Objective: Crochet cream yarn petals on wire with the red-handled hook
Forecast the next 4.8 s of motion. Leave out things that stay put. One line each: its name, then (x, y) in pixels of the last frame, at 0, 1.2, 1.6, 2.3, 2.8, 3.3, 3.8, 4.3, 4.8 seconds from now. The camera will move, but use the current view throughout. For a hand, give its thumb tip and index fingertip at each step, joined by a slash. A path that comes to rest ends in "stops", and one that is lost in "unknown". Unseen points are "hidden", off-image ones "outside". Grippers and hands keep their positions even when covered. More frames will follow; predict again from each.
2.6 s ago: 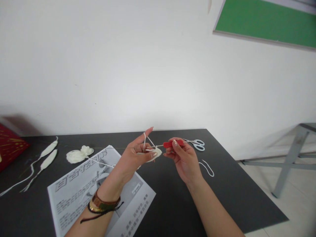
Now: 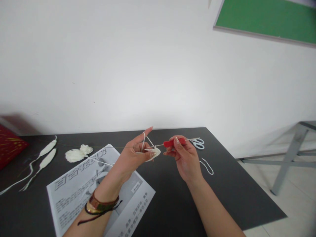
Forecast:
red-handled crochet hook: (174, 142) (173, 145) (178, 146) (180, 154) (166, 165) (169, 158) (166, 166) (175, 167) (192, 158)
cream crocheted petal on wire: (153, 154) (152, 156) (153, 163) (152, 160) (148, 149) (152, 147) (150, 146) (150, 147) (155, 160)
left hand: (158, 152)/(152, 128) (156, 156)/(156, 135) (157, 162)/(159, 140) (158, 156)/(155, 138) (153, 146)/(147, 131) (154, 145)/(148, 127) (155, 145)/(146, 126) (155, 145)/(150, 127) (159, 159)/(160, 147)
right hand: (176, 139)/(172, 140) (176, 140)/(171, 142) (180, 141)/(177, 146) (177, 153)/(172, 154) (162, 164)/(156, 160) (166, 159)/(162, 155) (162, 168)/(156, 162) (170, 167)/(165, 163) (186, 157)/(184, 159)

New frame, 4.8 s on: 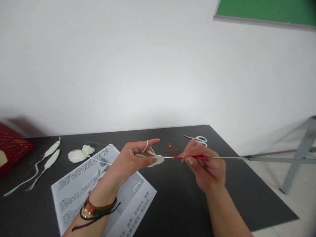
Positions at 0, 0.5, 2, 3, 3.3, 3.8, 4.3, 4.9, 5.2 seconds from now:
red-handled crochet hook: (192, 158) (182, 142) (164, 162) (181, 148) (182, 149) (182, 151) (182, 150) (183, 151) (184, 154)
cream crocheted petal on wire: (155, 160) (155, 155) (151, 149) (145, 158) (144, 161) (143, 166) (149, 160) (146, 171) (144, 174)
left hand: (158, 158)/(160, 147) (159, 154)/(159, 139) (155, 145)/(148, 130) (149, 156)/(153, 138) (148, 158)/(153, 140) (146, 164)/(155, 147) (157, 157)/(157, 139) (152, 171)/(160, 149) (148, 174)/(162, 154)
right hand: (186, 157)/(183, 159) (184, 136)/(180, 141) (163, 163)/(156, 158) (182, 148)/(179, 148) (183, 149)/(180, 148) (183, 151)/(180, 151) (183, 150)/(181, 149) (184, 152)/(181, 152) (185, 157)/(181, 155)

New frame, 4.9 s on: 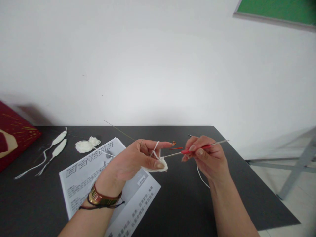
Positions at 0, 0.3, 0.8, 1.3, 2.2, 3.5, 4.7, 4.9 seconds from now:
red-handled crochet hook: (197, 149) (198, 152) (200, 152) (199, 151) (198, 150) (177, 146) (185, 145) (185, 146)
cream crocheted petal on wire: (157, 165) (156, 168) (158, 170) (159, 174) (161, 177) (160, 156) (165, 152) (166, 152)
left hand: (165, 166)/(172, 145) (161, 169)/(173, 150) (163, 173)/(174, 156) (164, 176)/(173, 161) (166, 182)/(173, 168) (168, 153)/(170, 140) (166, 149)/(168, 133) (169, 146)/(168, 132)
right hand: (198, 150)/(195, 149) (199, 154)/(195, 153) (202, 154)/(197, 154) (200, 151)/(196, 153) (199, 148)/(195, 151) (174, 144)/(175, 143) (174, 147)/(180, 145) (174, 148)/(180, 145)

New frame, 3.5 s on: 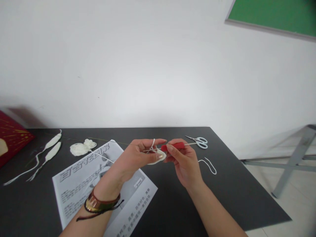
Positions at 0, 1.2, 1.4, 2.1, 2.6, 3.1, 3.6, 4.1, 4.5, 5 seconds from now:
red-handled crochet hook: (173, 147) (181, 146) (181, 147) (183, 145) (181, 147) (181, 147) (180, 143) (181, 140) (180, 139) (171, 155)
cream crocheted petal on wire: (157, 157) (161, 154) (162, 153) (163, 153) (162, 152) (163, 150) (161, 150) (161, 147) (160, 148) (156, 148)
left hand: (164, 154)/(166, 141) (162, 150)/(164, 135) (165, 148)/(164, 133) (161, 150)/(163, 134) (163, 144)/(159, 133) (162, 146)/(159, 134) (162, 144)/(155, 129) (163, 144)/(156, 124) (163, 146)/(156, 125) (161, 143)/(157, 128)
right hand: (170, 145)/(171, 144) (170, 148)/(176, 146) (170, 149)/(175, 146) (173, 146)/(179, 145) (170, 146)/(176, 146) (171, 145)/(175, 144) (176, 142)/(176, 142) (180, 140)/(179, 137) (182, 136)/(178, 136) (170, 158)/(165, 154)

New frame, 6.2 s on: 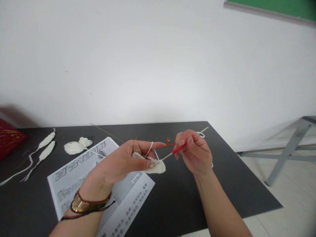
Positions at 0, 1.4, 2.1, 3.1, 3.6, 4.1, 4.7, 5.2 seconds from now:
red-handled crochet hook: (183, 145) (165, 162) (163, 157) (197, 147) (175, 137) (173, 142) (175, 142) (175, 137)
cream crocheted petal on wire: (153, 165) (146, 143) (146, 138) (154, 153) (155, 148) (157, 164) (158, 165) (154, 148)
left hand: (156, 163)/(163, 145) (152, 140)/(150, 128) (148, 134)/(142, 120) (156, 151)/(160, 140) (159, 145)/(160, 134) (135, 164)/(148, 163) (147, 141)/(140, 161) (165, 165)/(156, 121)
right hand: (189, 137)/(184, 145) (160, 163)/(156, 160) (162, 161)/(156, 156) (200, 143)/(193, 146) (179, 130)/(175, 135) (174, 134)/(173, 139) (174, 134)/(174, 140) (176, 131)/(175, 136)

